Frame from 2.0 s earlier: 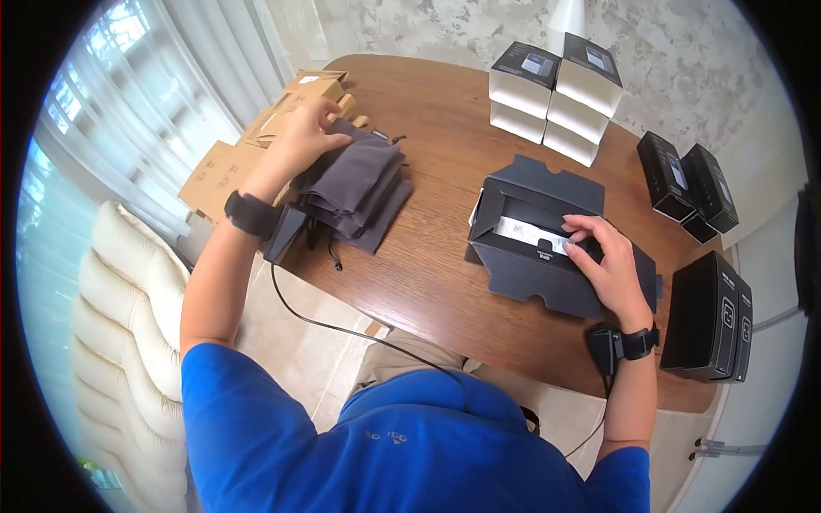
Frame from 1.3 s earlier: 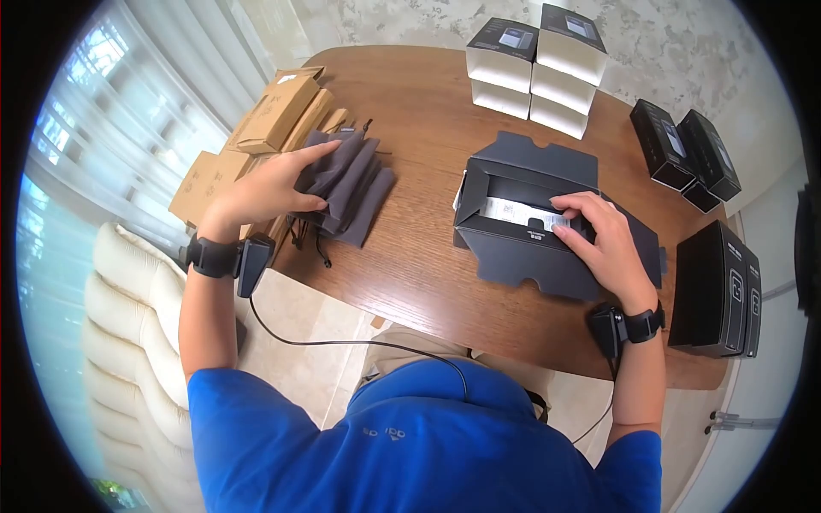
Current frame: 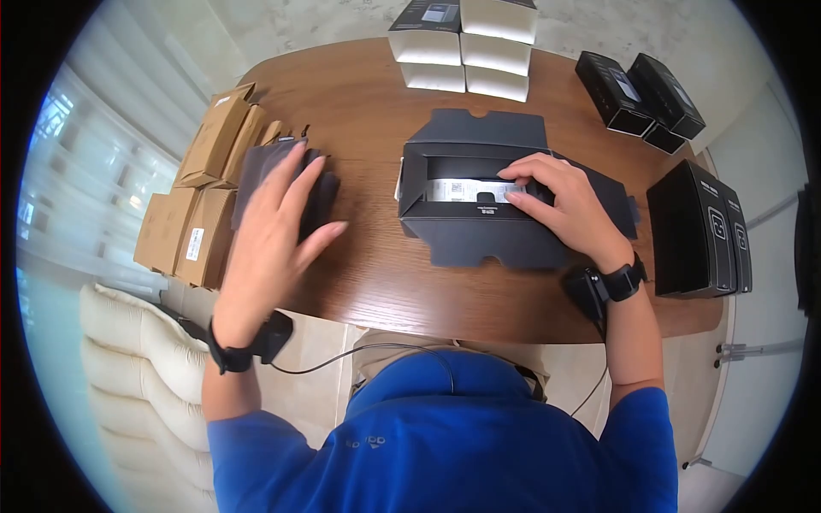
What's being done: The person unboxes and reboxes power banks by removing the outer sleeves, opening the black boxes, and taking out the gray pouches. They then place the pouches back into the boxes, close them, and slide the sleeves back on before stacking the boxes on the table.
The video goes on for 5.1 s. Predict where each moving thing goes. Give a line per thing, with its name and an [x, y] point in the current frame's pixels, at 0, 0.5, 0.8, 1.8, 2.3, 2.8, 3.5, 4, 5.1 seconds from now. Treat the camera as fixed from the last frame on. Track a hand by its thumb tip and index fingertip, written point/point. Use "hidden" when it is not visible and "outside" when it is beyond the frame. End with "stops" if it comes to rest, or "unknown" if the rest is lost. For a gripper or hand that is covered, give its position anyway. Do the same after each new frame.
black inner box with robot face: [477, 190] [480, 190] [482, 189] [481, 185] [491, 189] [500, 200] [473, 175] [459, 163] [443, 164]
left hand: [330, 228]/[316, 155] [415, 142]/[407, 155] [431, 125]/[436, 136] [443, 137]/[454, 132] [435, 159]/[460, 151] [459, 214]/[476, 185] [436, 160]/[450, 152] [423, 141]/[431, 132] [422, 136]/[418, 116]
right hand: [514, 196]/[512, 178] [519, 195]/[513, 178] [521, 192]/[517, 173] [509, 267]/[478, 222] [534, 180]/[538, 141] [531, 181]/[530, 158] [620, 133]/[625, 138] [609, 136]/[601, 161] [645, 131]/[621, 140]

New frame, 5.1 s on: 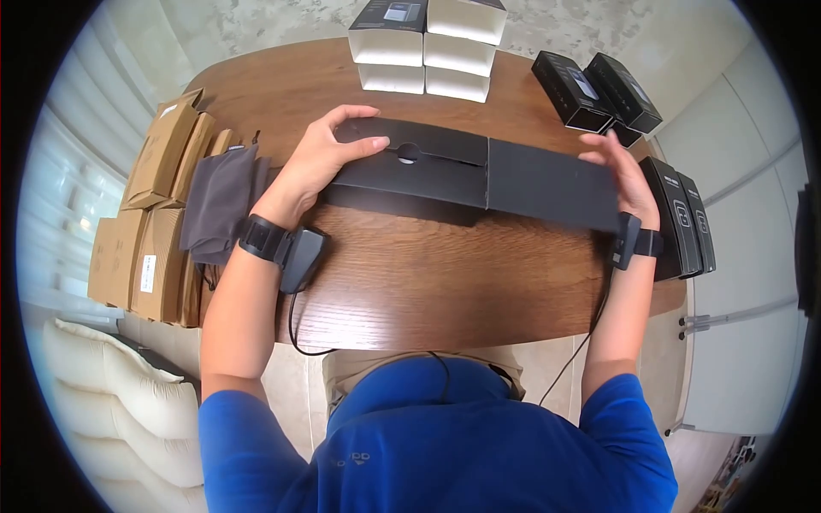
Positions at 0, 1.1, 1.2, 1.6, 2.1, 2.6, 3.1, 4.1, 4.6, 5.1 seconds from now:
black inner box with robot face: [408, 169] [465, 194] [465, 195] [469, 191] [470, 189] [466, 195] [465, 199] [488, 201] [486, 196] [482, 190]
left hand: [389, 141]/[382, 120] [399, 129]/[426, 145] [402, 129]/[431, 145] [407, 139]/[435, 144] [416, 144]/[440, 146] [419, 153]/[437, 147] [422, 164]/[423, 138] [453, 218]/[445, 136] [435, 172]/[431, 166] [422, 157]/[410, 174]
right hand: [611, 130]/[586, 139] [487, 249]/[465, 179] [487, 242]/[470, 170] [492, 235]/[477, 162] [492, 232]/[478, 163] [491, 238]/[471, 179] [488, 241]/[469, 184] [525, 145]/[517, 138] [560, 130]/[544, 148] [573, 130]/[553, 157]

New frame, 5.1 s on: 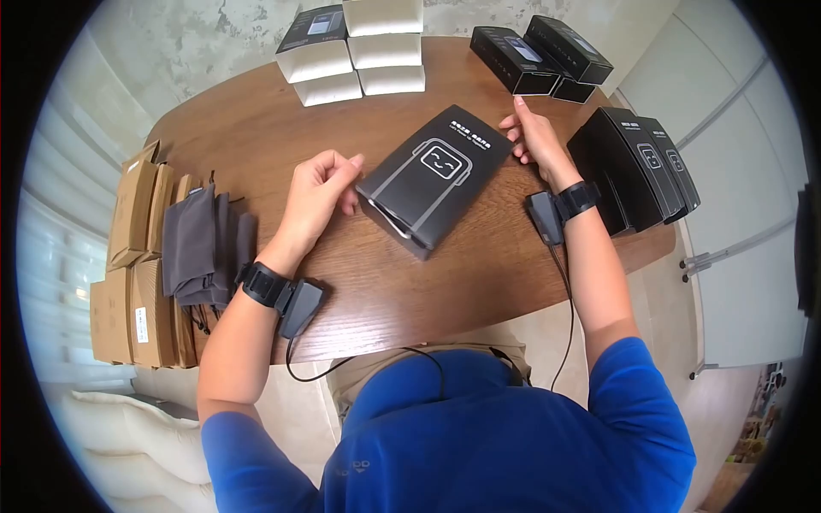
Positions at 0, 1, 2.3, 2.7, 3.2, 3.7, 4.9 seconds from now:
black inner box with robot face: [434, 177] [438, 179] [649, 98] [696, 139] [675, 148] [683, 152] [687, 151]
left hand: [362, 159]/[357, 178] [401, 185]/[398, 188] [412, 209]/[418, 191] [411, 208]/[419, 202] [408, 210]/[417, 208] [413, 211]/[421, 207] [404, 197]/[414, 202]
right hand: [517, 97]/[504, 128] [452, 143]/[437, 104] [723, 136]/[696, 112] [735, 148]/[718, 152] [713, 153]/[698, 163] [715, 158]/[699, 162] [553, 41]/[597, 34]

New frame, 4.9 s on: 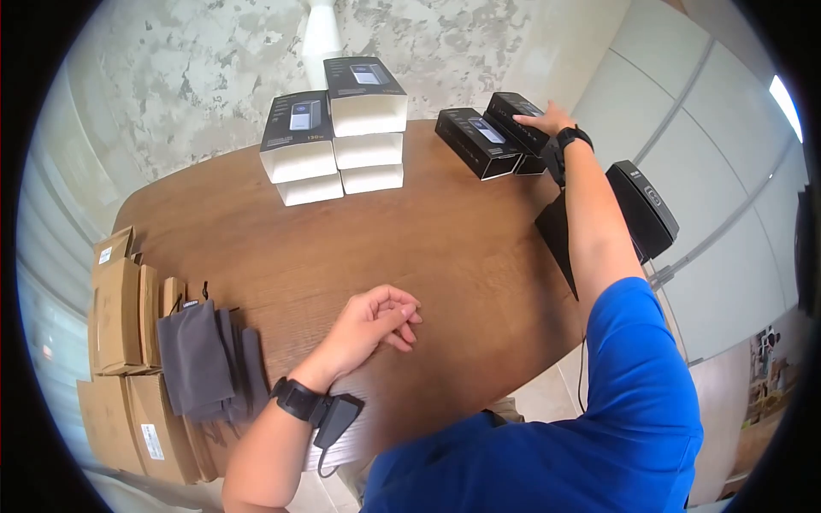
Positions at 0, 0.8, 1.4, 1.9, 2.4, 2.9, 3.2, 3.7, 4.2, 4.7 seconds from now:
black printed power bank sleeve: [520, 118] [515, 118] [551, 218] [418, 311] [419, 307] [411, 255] [409, 252] [411, 254] [410, 249] [408, 246]
left hand: [410, 306]/[417, 307] [410, 306]/[418, 308] [425, 325]/[428, 323] [359, 267]/[371, 270] [403, 373]/[385, 257] [380, 321]/[347, 236] [382, 310]/[344, 233] [379, 312]/[358, 233] [378, 305]/[374, 234] [375, 304]/[368, 234]
right hand: [514, 120]/[551, 104] [519, 126]/[543, 115] [571, 260]/[593, 187] [487, 429]/[462, 375] [443, 225]/[429, 222] [456, 203]/[449, 210] [455, 205]/[444, 211] [455, 207]/[445, 225] [461, 200]/[449, 212] [460, 202]/[450, 208]

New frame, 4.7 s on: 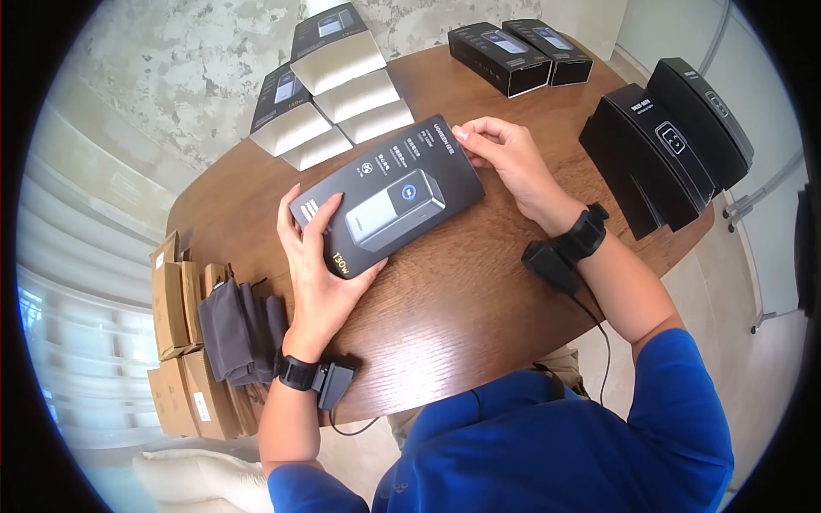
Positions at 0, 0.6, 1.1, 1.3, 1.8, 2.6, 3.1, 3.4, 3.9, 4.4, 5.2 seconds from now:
black printed power bank sleeve: [387, 196] [376, 195] [416, 191] [416, 180] [414, 184] [476, 122] [483, 104] [488, 98] [504, 70] [467, 147] [451, 228]
black inner box with robot face: hidden hidden [387, 229] [383, 211] [378, 214] [370, 178] [357, 171] [349, 168] [390, 189] [388, 201] [378, 199]
left hand: [376, 261]/[337, 194] [372, 253]/[331, 195] [319, 223]/[313, 203] [343, 229]/[330, 209] [346, 235]/[349, 221] [282, 221]/[295, 219] [256, 226]/[273, 226] [237, 230]/[264, 210] [292, 222]/[313, 215] [369, 250]/[344, 209] [399, 288]/[383, 217]
right hand: [458, 131]/[453, 139] [444, 155]/[433, 159] [470, 124]/[462, 131] [473, 122]/[467, 126] [469, 124]/[463, 128] [515, 91]/[509, 96] [523, 84]/[513, 91] [540, 76]/[529, 84] [558, 80]/[542, 82] [518, 81]/[497, 89] [499, 98]/[486, 101]

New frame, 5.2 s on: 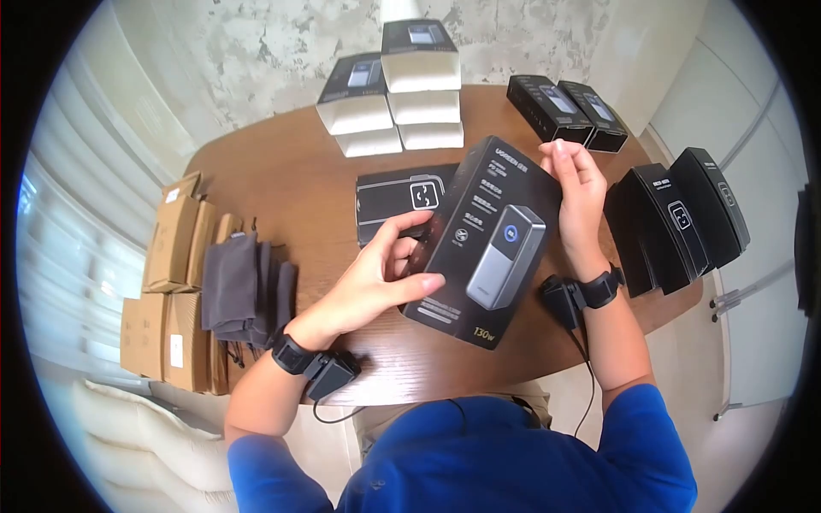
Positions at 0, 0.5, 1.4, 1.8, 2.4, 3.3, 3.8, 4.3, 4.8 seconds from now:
black printed power bank sleeve: [485, 244] [294, 104] [348, 58] [348, 70] stops
black inner box with robot face: [400, 203] [400, 203] [400, 203] [400, 203] [426, 206] [448, 212] [447, 213] [446, 212] [433, 217]
left hand: [437, 279]/[431, 217] [232, 151]/[254, 133] [317, 40]/[319, 64] [280, 49]/[285, 55] [346, 184]/[361, 179] [367, 192]/[392, 199] [369, 191]/[390, 200] [398, 212]/[390, 192] [360, 192]/[374, 201]
right hand: [557, 146]/[544, 145] [509, 173]/[503, 179] [497, 185]/[497, 191] [497, 186]/[496, 192] [490, 184]/[499, 150] [463, 236]/[459, 187] [464, 234]/[462, 185] [528, 158]/[536, 135] [544, 145]/[543, 137]

